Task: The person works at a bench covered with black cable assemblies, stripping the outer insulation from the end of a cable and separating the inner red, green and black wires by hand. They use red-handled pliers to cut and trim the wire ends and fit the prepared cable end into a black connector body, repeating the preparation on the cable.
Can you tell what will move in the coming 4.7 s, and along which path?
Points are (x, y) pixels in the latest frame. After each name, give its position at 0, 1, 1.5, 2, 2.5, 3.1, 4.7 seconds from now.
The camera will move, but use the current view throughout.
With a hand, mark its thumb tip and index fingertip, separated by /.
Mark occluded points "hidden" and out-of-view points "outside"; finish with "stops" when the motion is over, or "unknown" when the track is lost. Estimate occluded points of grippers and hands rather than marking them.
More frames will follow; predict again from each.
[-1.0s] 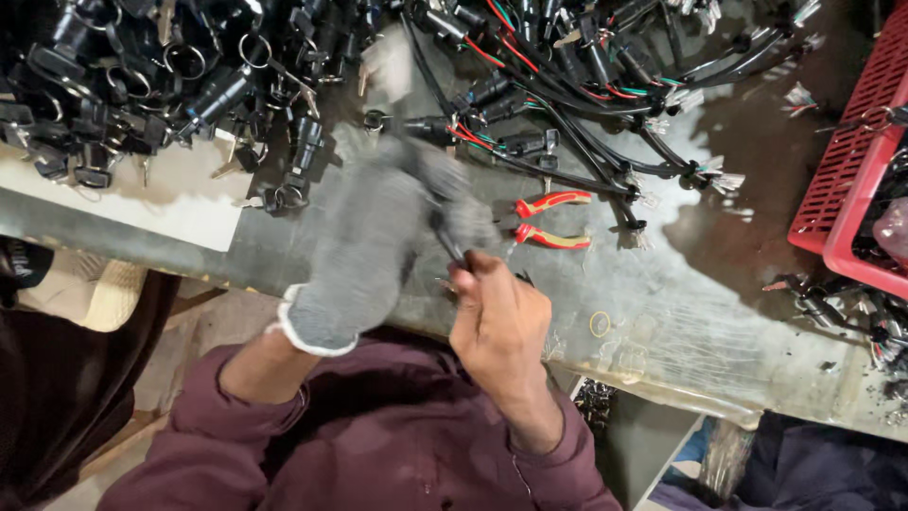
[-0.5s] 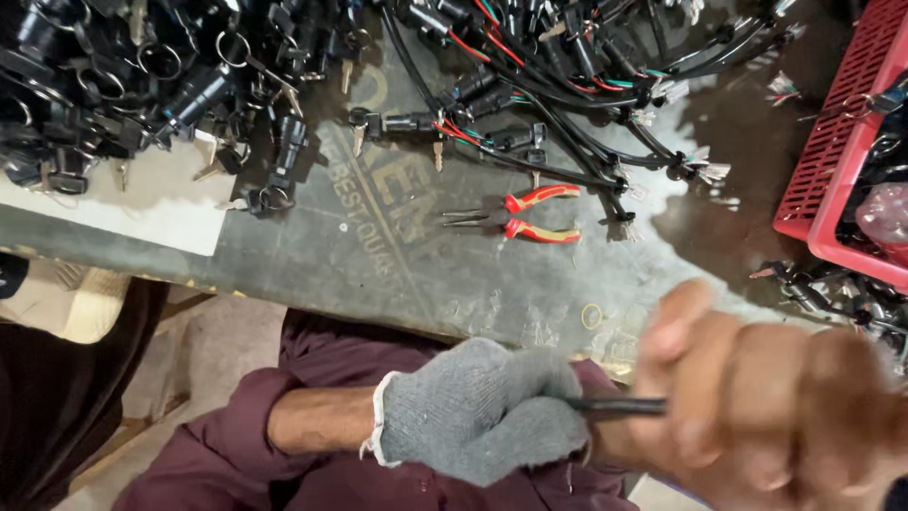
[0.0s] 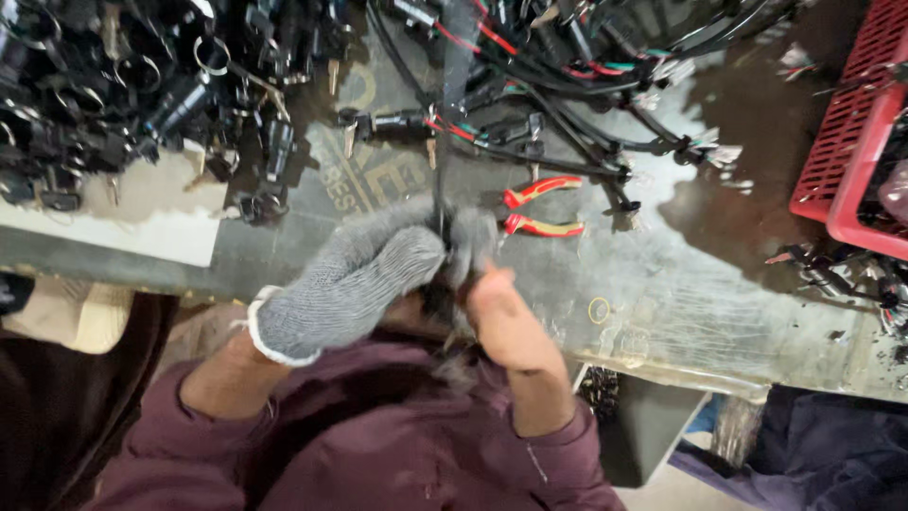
black cable assembly with lock barrel: (443, 206) (370, 236) (367, 200) (386, 201) (447, 177) (546, 187) (545, 210)
red and yellow pliers: (525, 210) (525, 210) (525, 210) (525, 210) (525, 210) (572, 239) (484, 290)
left hand: (434, 256)/(460, 243) (449, 290)/(435, 228) (460, 277)/(459, 222) (454, 296)/(475, 257) (467, 270)/(475, 233) (448, 280)/(474, 252) (430, 298)/(448, 234)
right hand: (471, 225)/(431, 187) (463, 280)/(464, 241) (477, 271)/(464, 242) (456, 289)/(458, 287) (473, 268)/(467, 254) (515, 251)/(520, 233) (446, 300)/(474, 278)

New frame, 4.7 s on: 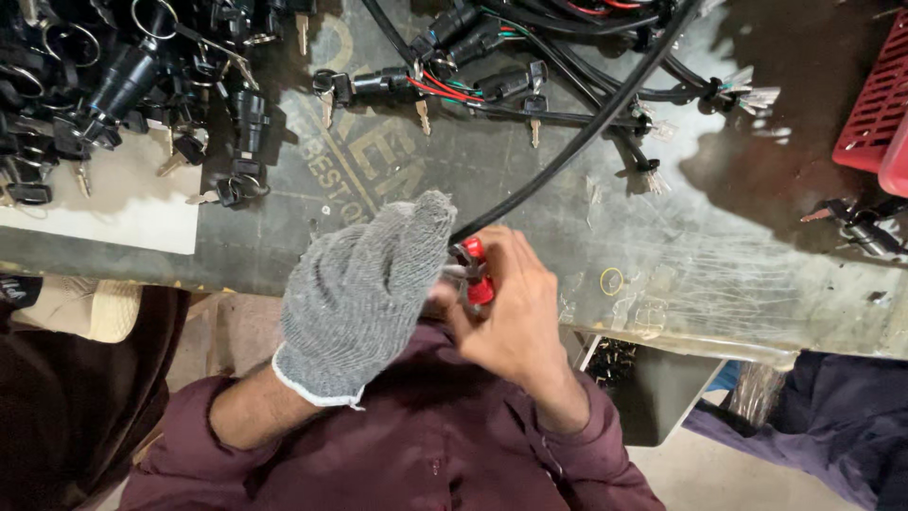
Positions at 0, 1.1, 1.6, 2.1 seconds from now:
red and yellow pliers: (477, 270) (482, 178) stops
black cable assembly with lock barrel and keys: (480, 106) (480, 106) (485, 197) (525, 250)
left hand: (421, 278)/(433, 207) (282, 105)/outside (455, 231)/(454, 175) (465, 284)/(477, 260)
right hand: (441, 278)/(470, 253) (456, 141)/(468, 94) (507, 207)/(484, 181) (519, 202)/(512, 182)

